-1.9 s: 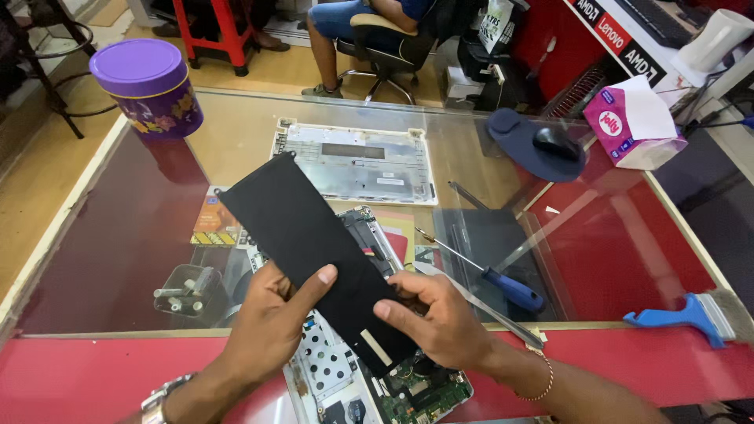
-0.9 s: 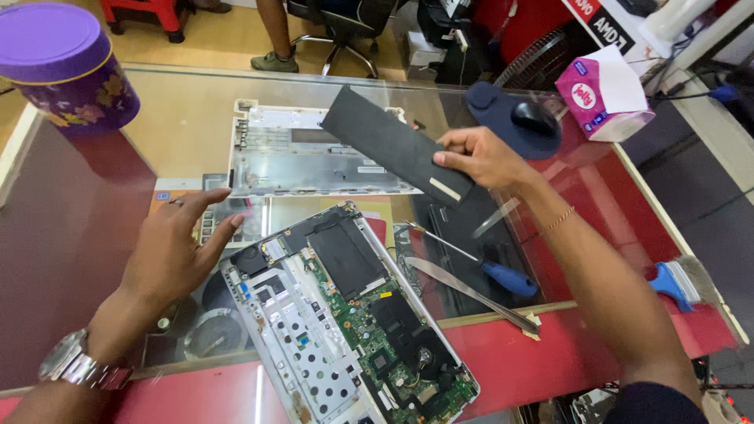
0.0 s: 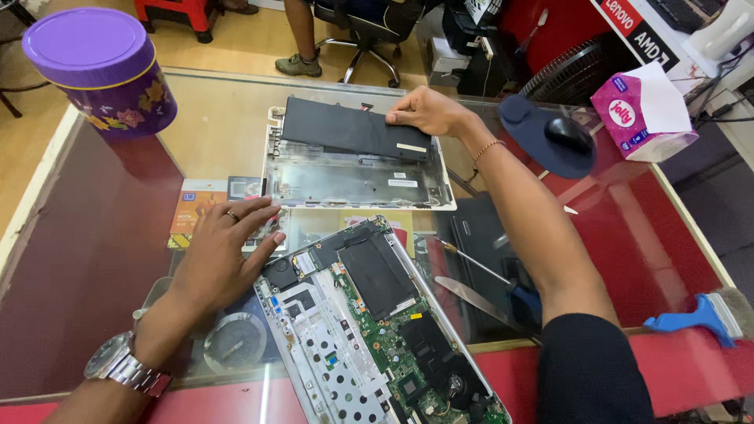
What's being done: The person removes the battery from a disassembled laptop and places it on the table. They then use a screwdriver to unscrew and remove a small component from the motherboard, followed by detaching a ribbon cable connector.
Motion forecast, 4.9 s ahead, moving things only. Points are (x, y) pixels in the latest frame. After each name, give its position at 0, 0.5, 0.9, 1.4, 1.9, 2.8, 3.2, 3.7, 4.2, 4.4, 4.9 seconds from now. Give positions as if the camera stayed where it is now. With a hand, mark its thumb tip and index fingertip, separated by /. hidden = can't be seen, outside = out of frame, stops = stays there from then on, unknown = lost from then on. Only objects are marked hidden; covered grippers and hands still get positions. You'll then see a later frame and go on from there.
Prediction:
long flat black laptop battery: (356, 130) (351, 130) (350, 131) (349, 137) (349, 137) (350, 134) (357, 137) (355, 137) (353, 138) (352, 138) (352, 156)
left hand: (279, 234)/(280, 210) (280, 234)/(281, 210) (278, 235)/(281, 209) (279, 236)/(281, 210) (278, 237)/(280, 210) (307, 144)/(293, 101) (325, 153)/(328, 112) (317, 158)/(311, 111) (238, 201)/(233, 168) (235, 203)/(232, 173) (235, 202)/(225, 177)
right hand: (381, 120)/(383, 127) (376, 136)/(381, 119) (373, 149)/(381, 104) (380, 164)/(381, 156) (368, 176)/(371, 175) (368, 178)/(375, 176) (371, 172)/(376, 171) (399, 135)/(403, 137) (395, 130)/(398, 141) (397, 126)/(399, 134) (477, 236)/(488, 222)

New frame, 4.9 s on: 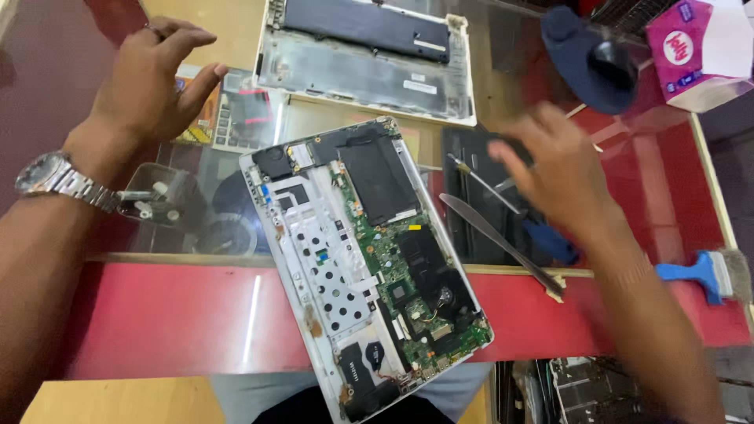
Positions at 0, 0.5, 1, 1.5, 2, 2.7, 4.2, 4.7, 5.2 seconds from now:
opened laptop with exposed motherboard: (365, 261) (365, 261) (365, 261) (368, 254) (361, 250) (364, 248) (370, 265) (347, 237) (341, 228)
blue-handled screwdriver: (518, 213) (522, 189) (528, 187) (539, 191) stops
left hand: (222, 69)/(211, 35) (218, 60)/(212, 32) (316, 150)/(317, 126) (321, 169)/(324, 118) (309, 166)/(311, 116) (307, 158)/(303, 106) (265, 137)/(281, 118) (211, 195)/(216, 164) (271, 303)/(252, 203)
right hand: (492, 149)/(507, 134) (525, 203)/(529, 184) (524, 222)/(538, 186) (470, 368)/(479, 309) (468, 349)/(475, 301) (466, 347)/(485, 297) (475, 337)/(480, 308) (486, 257)/(484, 240) (527, 231)/(532, 232)

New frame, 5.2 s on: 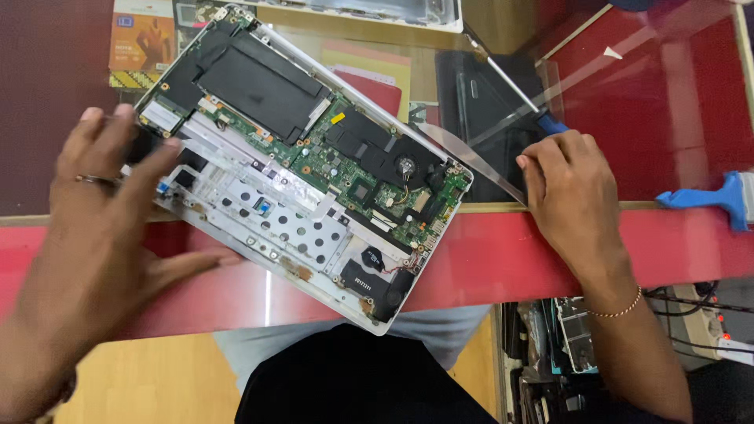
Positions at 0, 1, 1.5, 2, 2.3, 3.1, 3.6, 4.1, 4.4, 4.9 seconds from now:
opened laptop with exposed motherboard: (300, 171) (250, 181) (262, 196) (283, 196) (285, 197) (272, 173) (270, 177) (278, 175) (317, 189) (295, 190)
blue-handled screwdriver: (536, 111) (536, 111) (564, 25) outside outside (553, 104) (515, 254) (495, 280) (509, 159) (607, 98)
left hand: (223, 261)/(173, 144) (329, 345)/(329, 273) (265, 327)/(164, 236) (366, 352)/(226, 229) (372, 352)/(233, 228) (349, 343)/(242, 253) (154, 250)/(76, 108) (175, 251)/(79, 110) (269, 338)/(167, 263) (141, 182)/(138, 108)
right hand: (525, 158)/(531, 159) (513, 168)/(531, 141) (603, 43)/(622, 5) outside outside (619, 45)/outside (486, 245)/(491, 228) (478, 217)/(490, 207) (475, 110)/(476, 95) (558, 58)/(559, 3)

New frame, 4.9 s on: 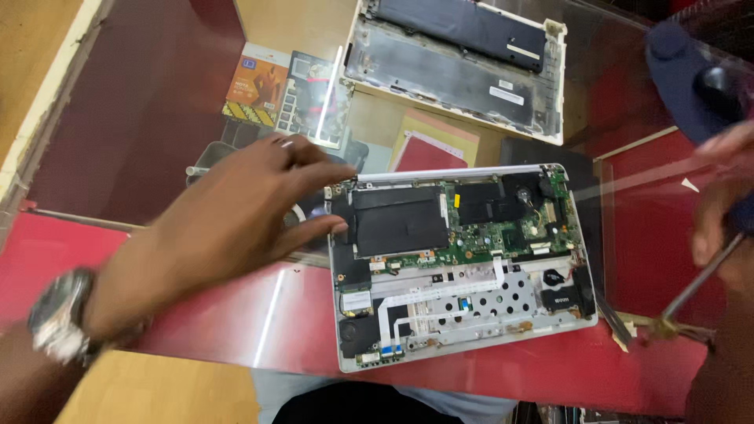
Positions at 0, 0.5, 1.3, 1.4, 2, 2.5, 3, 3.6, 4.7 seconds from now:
opened laptop with exposed motherboard: (459, 265) (457, 271) (451, 260) (447, 279) (454, 260) (455, 264) stops
blue-handled screwdriver: (733, 245) (630, 250) (621, 243) (623, 245) (618, 237) (615, 240) (616, 240) (683, 229) (628, 212)
left hand: (337, 231)/(348, 174) (335, 245)/(346, 186) (345, 219)/(359, 205) (359, 236)/(372, 197) (387, 287)/(390, 180) (384, 283)/(381, 195) (395, 263)/(423, 182) (387, 226)/(452, 202) (394, 252)/(427, 211)
right hand: (693, 204)/(692, 159) (599, 203)/(610, 181) (588, 210)/(599, 180) (588, 208)/(600, 181) (579, 206)/(598, 179) (578, 207)/(600, 178) (577, 205)/(600, 176) (637, 175)/(667, 152) (601, 198)/(630, 159)

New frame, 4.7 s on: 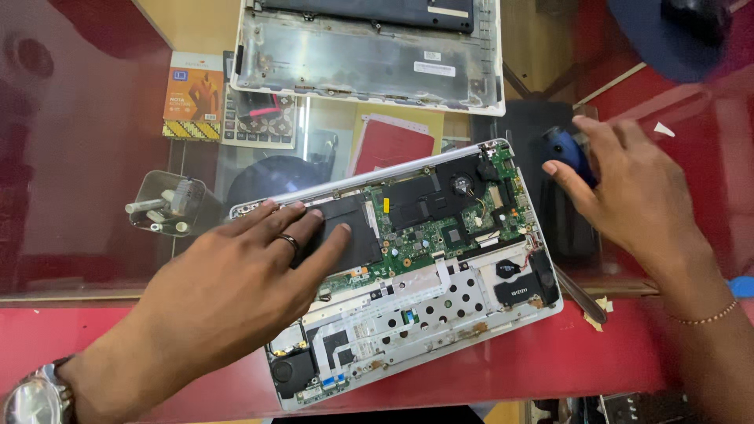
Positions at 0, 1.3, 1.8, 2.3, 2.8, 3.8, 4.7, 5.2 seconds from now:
blue-handled screwdriver: (583, 183) (593, 204) stops
left hand: (312, 284)/(340, 233) (232, 282)/(240, 250) (253, 253)/(239, 281) (259, 248)/(246, 278) (251, 243)/(249, 273) (259, 239)/(241, 202) (279, 252)/(243, 205) (296, 269)/(274, 215)
right hand: (554, 169)/(580, 120) (329, 286)/(321, 208) (321, 241)/(321, 208) (334, 228)/(322, 206) (317, 223)/(321, 214) (285, 228)/(292, 217) (304, 224)/(301, 211) (393, 251)/(370, 207)

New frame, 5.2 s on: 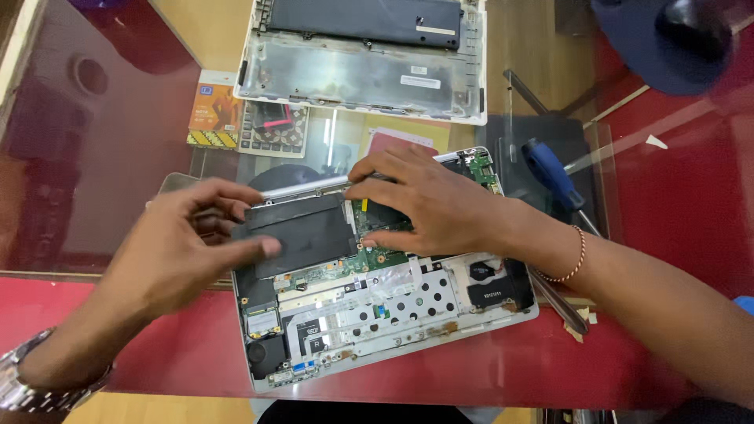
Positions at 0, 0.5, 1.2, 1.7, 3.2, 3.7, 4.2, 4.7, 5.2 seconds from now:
black rectangular hard drive: (302, 234) (303, 237) (299, 238) (286, 240) (280, 64) (285, 61) (285, 65) (279, 61) (284, 68)
left hand: (276, 253)/(262, 204) (291, 290)/(263, 206) (291, 284)/(261, 203) (283, 285)/(248, 205) (231, 222)/(200, 165) (238, 218)/(208, 157) (241, 217)/(214, 159) (232, 211)/(208, 156) (239, 216)/(221, 171)
right hand: (368, 242)/(348, 199) (371, 245)/(349, 208) (375, 245)/(350, 221) (376, 245)/(350, 221) (303, 31)/(309, 42) (317, 46)/(311, 35) outside (286, 88)/(276, 52) (294, 93)/(284, 59)

